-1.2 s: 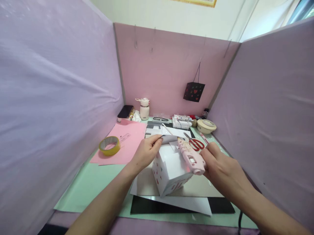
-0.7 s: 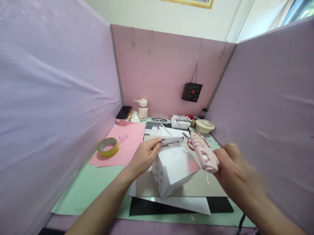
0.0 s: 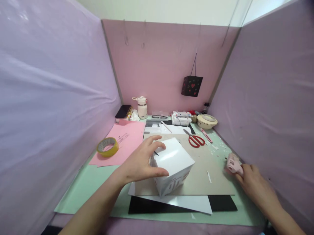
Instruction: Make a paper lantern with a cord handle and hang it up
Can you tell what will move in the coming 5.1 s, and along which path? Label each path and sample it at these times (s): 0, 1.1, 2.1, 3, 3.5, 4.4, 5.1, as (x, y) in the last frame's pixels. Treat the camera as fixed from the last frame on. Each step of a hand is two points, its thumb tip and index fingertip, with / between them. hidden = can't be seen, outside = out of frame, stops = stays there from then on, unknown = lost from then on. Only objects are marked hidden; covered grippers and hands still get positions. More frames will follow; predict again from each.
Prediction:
white paper lantern with colorful cutouts and cord handle: (172, 167) (171, 165) (175, 166) (175, 167) (171, 164) (179, 166) (187, 170)
left hand: (168, 175)/(166, 150) (170, 196)/(163, 144) (166, 179)/(168, 148) (167, 188)/(168, 158) (173, 193)/(166, 157) (186, 201)/(177, 156) (178, 162)/(183, 152)
right hand: (234, 170)/(240, 173) (175, 184)/(174, 148) (189, 185)/(182, 145) (188, 181)/(182, 146) (178, 186)/(187, 148) (197, 157)/(192, 142) (192, 157)/(186, 142)

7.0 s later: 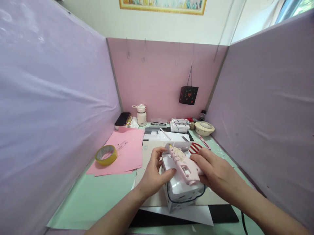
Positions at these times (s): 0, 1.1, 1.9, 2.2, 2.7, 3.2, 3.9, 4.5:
white paper lantern with colorful cutouts and cord handle: (181, 183) (181, 182) (184, 178) (184, 178) (184, 178) (185, 179) (185, 178) (186, 175)
pink hot glue gun: (185, 165) (189, 165) (201, 162) (204, 162) (209, 156) (226, 167) (237, 168) (237, 168)
left hand: (174, 169)/(167, 152) (174, 168)/(166, 151) (174, 167)/(166, 151) (174, 167)/(166, 151) (173, 166)/(165, 150) (172, 170)/(172, 153) (170, 167)/(175, 157) (183, 205)/(181, 168)
right hand: (203, 166)/(191, 161) (206, 166)/(200, 168) (216, 167)/(212, 168) (218, 166)/(214, 168) (219, 161)/(220, 164) (226, 171)/(229, 171) (195, 197)/(186, 154) (195, 193)/(187, 160)

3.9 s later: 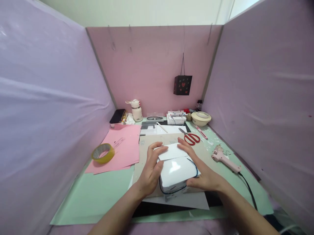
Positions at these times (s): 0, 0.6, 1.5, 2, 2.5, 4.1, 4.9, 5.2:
white paper lantern with colorful cutouts and cord handle: (177, 171) (178, 168) (176, 172) (181, 182) (172, 157) (169, 155) (165, 151) (167, 154)
left hand: (162, 161)/(168, 151) (174, 197)/(173, 161) (157, 146)/(161, 144) (160, 157)/(164, 158) (152, 154)/(149, 155) (169, 174)/(144, 146) (161, 168)/(146, 138) (162, 167)/(148, 138)
right hand: (187, 188)/(178, 147) (187, 184)/(179, 153) (208, 204)/(190, 141) (179, 159)/(174, 150) (178, 140)/(176, 146) (184, 149)/(169, 131) (172, 162)/(168, 139) (173, 160)/(169, 139)

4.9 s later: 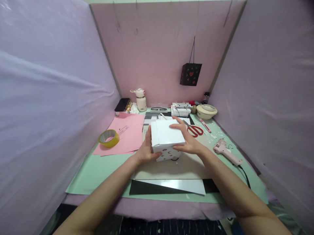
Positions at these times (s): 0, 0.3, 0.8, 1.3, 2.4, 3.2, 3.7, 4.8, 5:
white paper lantern with colorful cutouts and cord handle: (167, 139) (169, 142) (171, 137) (168, 142) (175, 139) (157, 134) (158, 136) (152, 135) (154, 132)
left hand: (162, 154)/(149, 126) (163, 154)/(152, 126) (165, 155)/(153, 126) (164, 163)/(152, 129) (157, 145)/(162, 142) (145, 133)/(147, 126) (147, 138)/(144, 124) (137, 132)/(139, 123) (139, 132)/(139, 124)
right hand: (173, 149)/(171, 128) (174, 147)/(172, 127) (176, 148)/(174, 126) (164, 156)/(161, 116) (198, 129)/(179, 129) (166, 149)/(177, 126) (173, 139)/(174, 129) (154, 85)/(157, 81) (156, 75)/(159, 71)

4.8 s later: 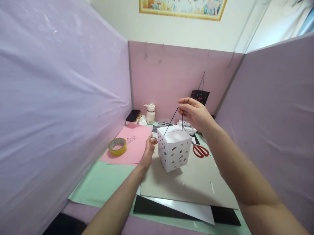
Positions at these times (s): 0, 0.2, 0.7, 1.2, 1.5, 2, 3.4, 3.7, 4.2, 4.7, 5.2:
white paper lantern with colorful cutouts and cord handle: (174, 148) (177, 145) (171, 138) (180, 151) (179, 150) (181, 150) (181, 159) (182, 156) (180, 154) (180, 153) (177, 155)
left hand: (152, 143)/(152, 135) (153, 144)/(152, 135) (162, 149)/(155, 137) (165, 151)/(156, 134) (169, 151)/(163, 125) (176, 151)/(176, 127) (179, 160)/(179, 128) (179, 159)/(182, 140) (177, 157)/(180, 138) (176, 157)/(180, 139) (175, 150)/(177, 136)
right hand: (178, 106)/(180, 103) (181, 99)/(184, 96) (175, 100)/(178, 98) (184, 117)/(183, 115) (197, 125)/(191, 127) (198, 144)/(195, 146) (180, 139)/(175, 142) (199, 137)/(193, 135) (197, 153)/(197, 153) (194, 154)/(195, 151) (201, 145)/(199, 144)

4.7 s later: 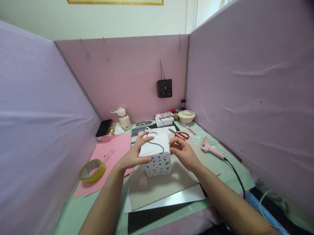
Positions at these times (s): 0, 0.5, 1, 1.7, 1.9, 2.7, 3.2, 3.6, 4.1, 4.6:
white paper lantern with colorful cutouts and cord handle: (156, 153) (155, 157) (147, 158) (148, 164) (148, 166) (147, 170) (144, 157) (136, 142) (138, 143) (151, 153)
red-handled scissors: (180, 134) (180, 134) (178, 135) (180, 143) (180, 143) (185, 150) (180, 134) (176, 137) (175, 137) (178, 142)
left hand: (153, 160)/(154, 138) (150, 153)/(151, 136) (137, 142)/(140, 134) (140, 146)/(143, 137) (140, 148)/(144, 138) (140, 152)/(145, 140) (131, 141)/(136, 132) (116, 131)/(125, 131) (117, 131)/(127, 131) (141, 146)/(142, 129)
right hand: (169, 149)/(170, 144) (175, 135)/(175, 135) (174, 133)/(175, 133) (179, 148)/(174, 138) (180, 149)/(175, 140) (184, 151)/(177, 145) (180, 136)/(179, 130) (177, 139)/(178, 141) (174, 137)/(174, 135) (163, 143)/(158, 140)

